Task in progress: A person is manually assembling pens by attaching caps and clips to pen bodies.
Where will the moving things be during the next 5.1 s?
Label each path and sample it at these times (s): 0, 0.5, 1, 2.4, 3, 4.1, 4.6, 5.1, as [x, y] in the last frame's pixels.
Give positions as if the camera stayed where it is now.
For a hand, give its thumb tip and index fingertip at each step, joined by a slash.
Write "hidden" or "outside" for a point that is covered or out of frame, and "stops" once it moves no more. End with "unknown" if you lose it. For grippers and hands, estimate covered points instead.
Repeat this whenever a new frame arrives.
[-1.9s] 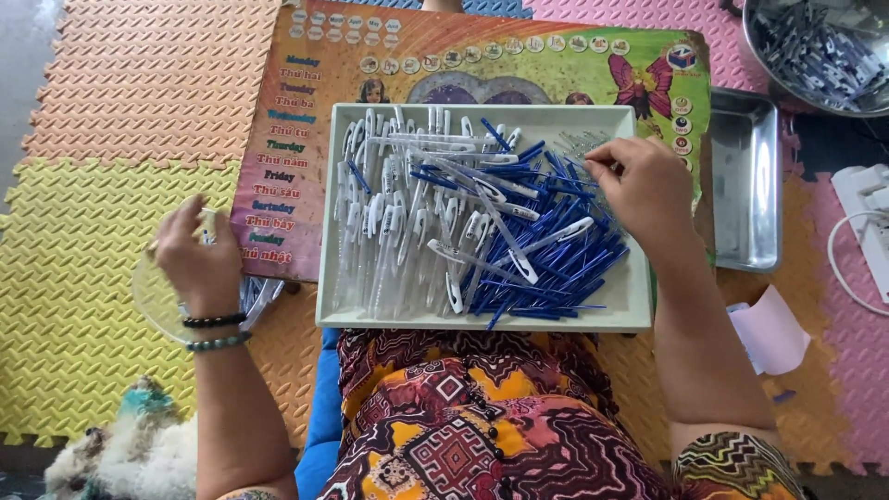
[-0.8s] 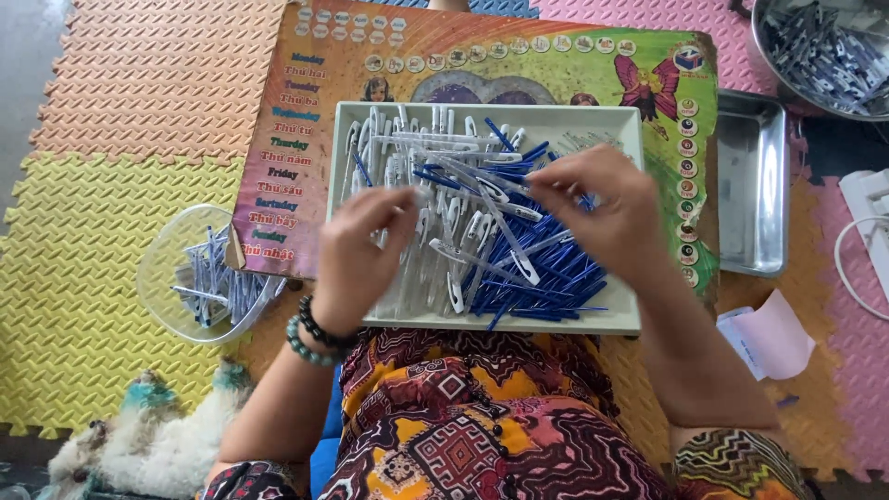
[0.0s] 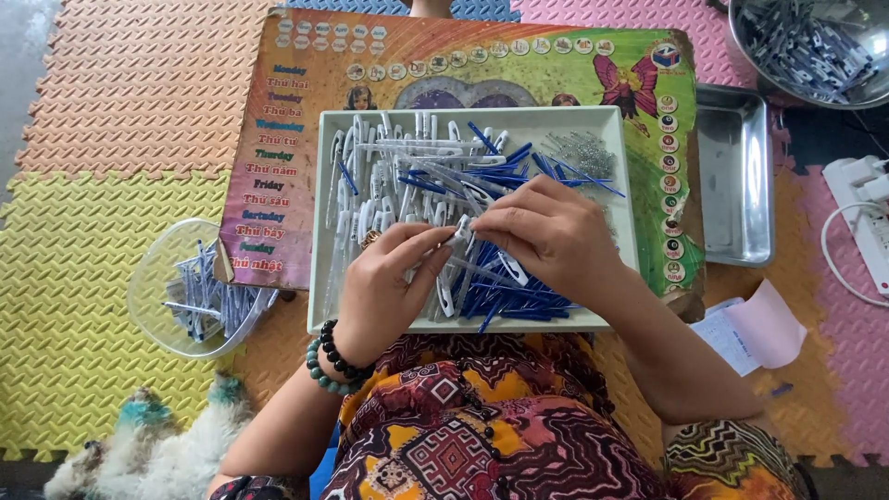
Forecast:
clear pen barrel with white clip: [458, 236] [465, 247] [466, 250] [422, 233] [432, 237] [467, 260] [466, 260] [460, 251]
left hand: [448, 247]/[454, 232] [459, 257]/[463, 239] [454, 257]/[465, 236] [426, 259]/[415, 214] [438, 268]/[426, 221] [461, 283]/[467, 245] [463, 291]/[466, 245] [450, 281]/[452, 238]
right hand: [478, 227]/[475, 225] [489, 229]/[485, 225] [484, 235]/[477, 233] [521, 225]/[524, 221] [612, 189]/[615, 186] [563, 202]/[544, 206] [550, 199]/[541, 186] [523, 229]/[529, 225]

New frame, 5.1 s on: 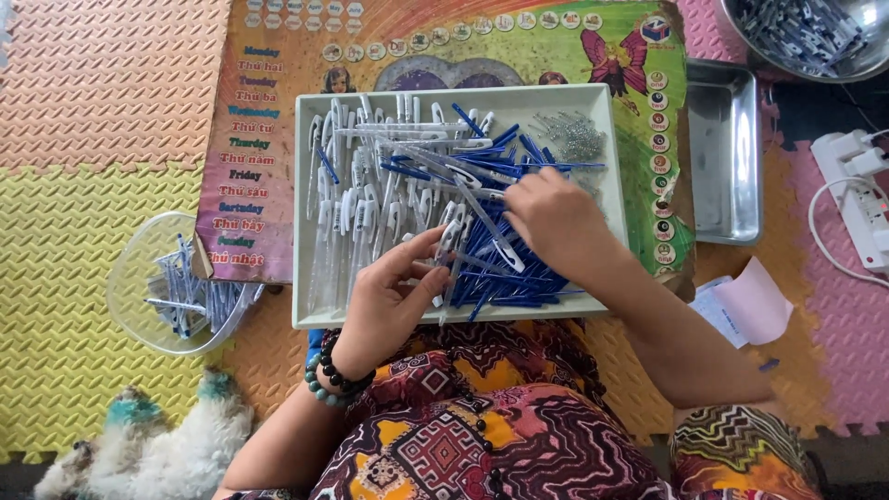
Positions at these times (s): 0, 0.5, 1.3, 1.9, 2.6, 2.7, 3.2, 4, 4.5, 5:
clear pen barrel with white clip: [449, 240] [457, 251] [457, 251] [459, 249] [456, 251] [457, 251] [459, 258] [138, 226] hidden hidden
blue pen plunger: hidden [496, 206] [488, 220] [482, 225] hidden hidden hidden hidden hidden hidden
left hand: [439, 272]/[439, 227] [452, 276]/[455, 235] [448, 270]/[451, 246] [450, 268]/[452, 246] [441, 269]/[444, 250] [442, 270]/[446, 251] [446, 278]/[450, 256] [159, 260]/[132, 229] [148, 242]/[118, 223] [327, 240]/[319, 228]
right hand: [513, 214]/[519, 210] [500, 204]/[495, 169] [505, 209]/[497, 199] [494, 219]/[487, 210] [482, 225]/[478, 238] [483, 226]/[477, 241] [487, 234]/[476, 230] [559, 180]/[556, 168] [542, 175]/[538, 165] [595, 141]/[596, 139]

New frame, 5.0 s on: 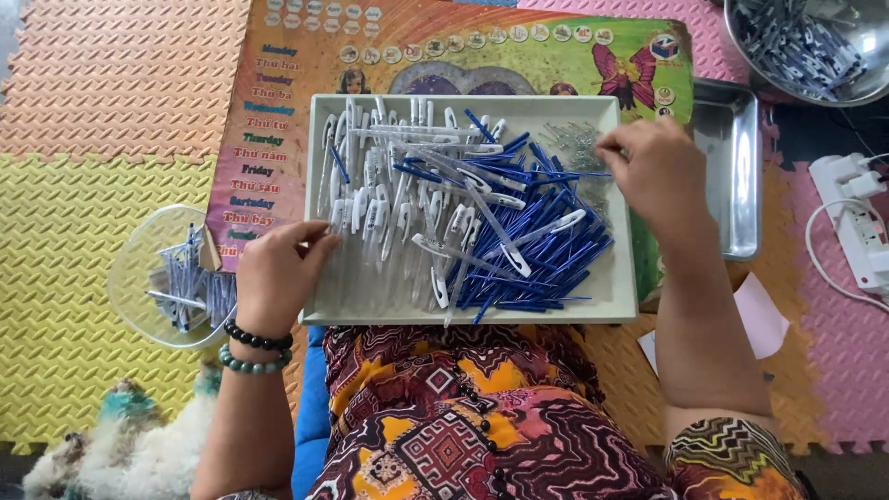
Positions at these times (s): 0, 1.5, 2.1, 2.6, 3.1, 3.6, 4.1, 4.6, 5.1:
left hand: [336, 237]/[328, 226] [443, 261]/[451, 238] [439, 262]/[447, 240] [439, 261]/[445, 238] [438, 262]/[447, 239] [437, 265]/[447, 241] [424, 260]/[436, 236] [424, 259]/[435, 235] [435, 266]/[440, 240]
right hand: [603, 151]/[604, 149] [570, 194]/[561, 180] [518, 200]/[517, 179] [511, 201]/[507, 186] [490, 219]/[497, 206] [483, 231]/[483, 222] [496, 276]/[501, 273] [489, 280]/[497, 278] [508, 245]/[508, 215]

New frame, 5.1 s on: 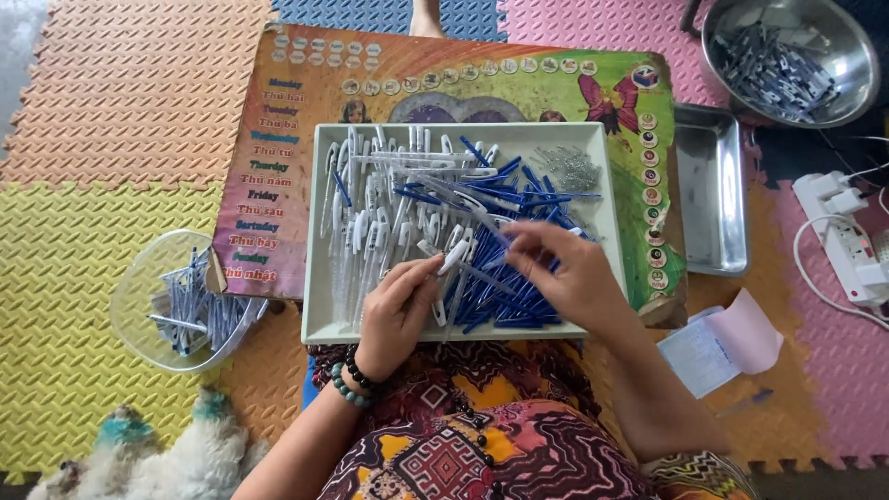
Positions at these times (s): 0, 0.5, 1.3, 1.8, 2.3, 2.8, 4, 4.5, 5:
blue pen plunger: hidden hidden hidden hidden hidden [496, 212] [485, 233] [478, 233] hidden
right hand: [504, 261]/[503, 233] [544, 196]/[574, 160] [536, 210]/[531, 198] [569, 209]/[571, 205] [542, 219]/[549, 217] [494, 227]/[505, 186] [496, 225]/[496, 215] [485, 232]/[485, 220] [481, 241]/[479, 242]

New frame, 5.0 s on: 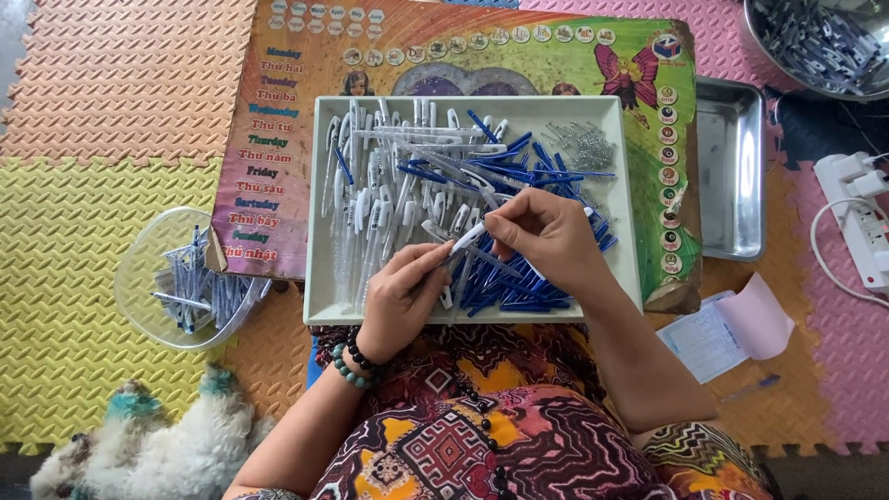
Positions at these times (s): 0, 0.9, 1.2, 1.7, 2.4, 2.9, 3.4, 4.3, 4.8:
clear pen barrel with white clip: [467, 240] [266, 207] [140, 202] hidden hidden hidden hidden hidden hidden
clear pen barrel with white clip: hidden hidden hidden hidden [386, 224] [468, 242] [465, 243] [466, 248] [452, 240]
left hand: [441, 266]/[450, 242] [285, 240]/[280, 220] [171, 234]/[152, 214] [178, 233]/[165, 214] [382, 251]/[379, 237] [444, 258]/[455, 240] [446, 255]/[452, 240] [444, 256]/[453, 242] [435, 252]/[438, 231]
right hand: [490, 223]/[488, 224] [568, 181]/[572, 172] [604, 172]/[611, 164] [607, 181]/[609, 168] [603, 218]/[607, 218] [600, 195]/[605, 190] [603, 211]/[609, 212] [504, 228]/[507, 223] [595, 179]/[603, 167]

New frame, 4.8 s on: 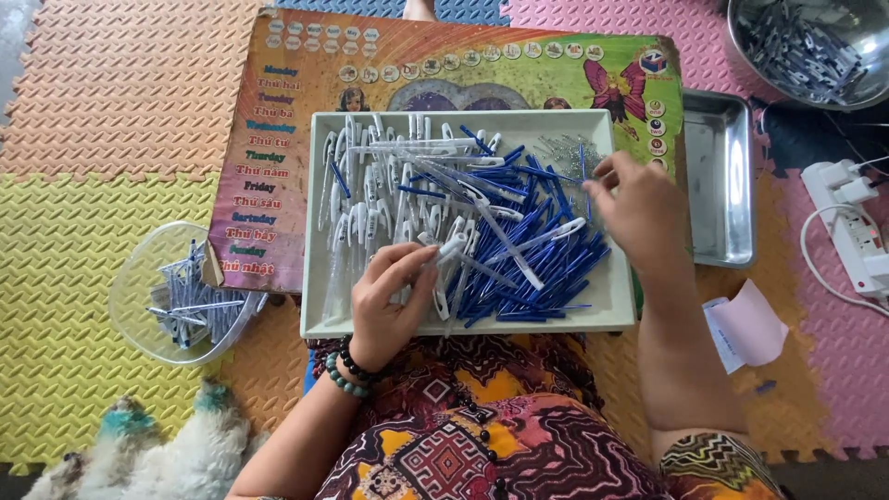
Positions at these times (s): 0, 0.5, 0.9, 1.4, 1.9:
clear pen barrel with white clip: [449, 251] [450, 239] [456, 246] [455, 242] [424, 232]
thin blue ink refill: [585, 181] [533, 206] [503, 225] hidden hidden
left hand: [432, 264]/[435, 243] [429, 256]/[434, 239] [432, 258]/[441, 243] [433, 258]/[441, 243] [410, 256]/[417, 233]
right hand: [588, 190]/[595, 178] [549, 205]/[547, 201] [541, 212]/[530, 213] [531, 207]/[508, 188] [558, 208]/[561, 205]

